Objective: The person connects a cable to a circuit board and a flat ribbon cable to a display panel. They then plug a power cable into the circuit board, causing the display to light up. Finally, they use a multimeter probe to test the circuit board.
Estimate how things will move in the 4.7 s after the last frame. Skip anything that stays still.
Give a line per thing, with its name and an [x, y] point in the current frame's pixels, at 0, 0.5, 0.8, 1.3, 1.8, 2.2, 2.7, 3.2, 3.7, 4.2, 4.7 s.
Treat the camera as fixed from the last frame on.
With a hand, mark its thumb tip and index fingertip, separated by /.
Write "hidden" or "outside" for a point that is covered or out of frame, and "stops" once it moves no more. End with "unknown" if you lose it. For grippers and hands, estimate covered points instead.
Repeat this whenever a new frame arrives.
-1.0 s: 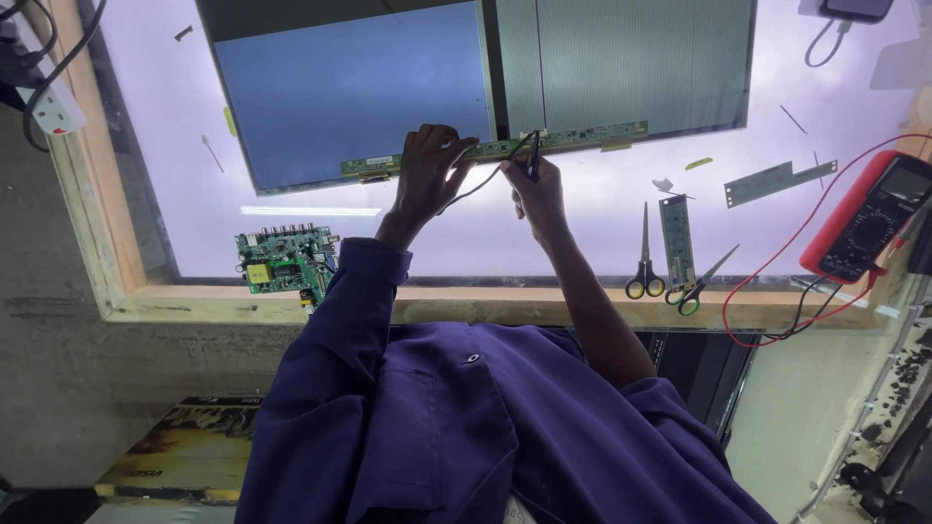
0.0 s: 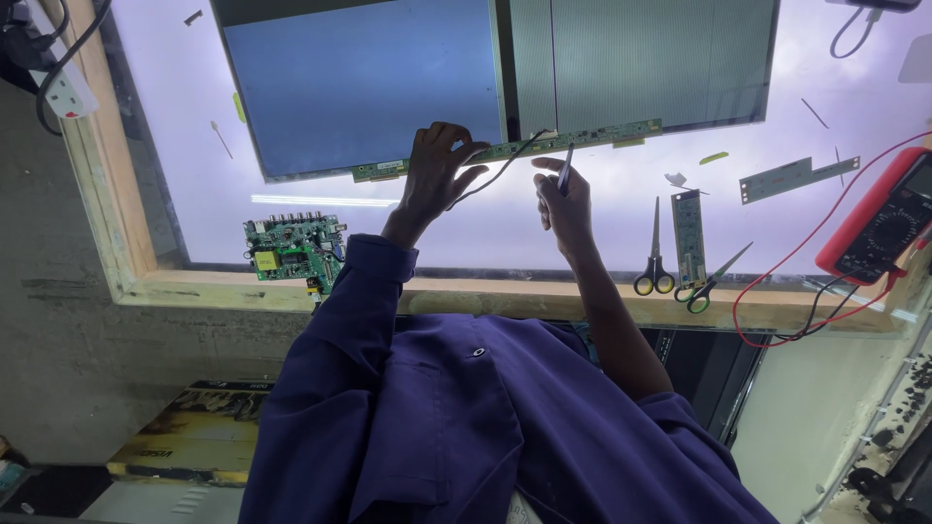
dark metal tweezers: [565, 170] [567, 173] [571, 175] [576, 197] [514, 259] [480, 284] [463, 287] [460, 284] [528, 242] [550, 237] [550, 237]
left hand: [485, 167]/[486, 150] [482, 168]/[484, 153] [481, 167]/[484, 154] [461, 172]/[466, 158] [487, 279]/[485, 275] [469, 279]/[467, 284] [439, 276]/[443, 282] [436, 272]/[442, 275] [510, 311]/[510, 301] [531, 307]/[533, 300] [441, 342]/[443, 341]
right hand: [538, 178]/[534, 165] [539, 183]/[534, 170] [542, 187]/[538, 174] [549, 206]/[544, 194] [497, 271]/[495, 255] [474, 297]/[469, 278] [463, 305]/[457, 283] [471, 301]/[472, 291] [540, 259]/[544, 249] [561, 258]/[570, 241] [434, 357]/[422, 346]

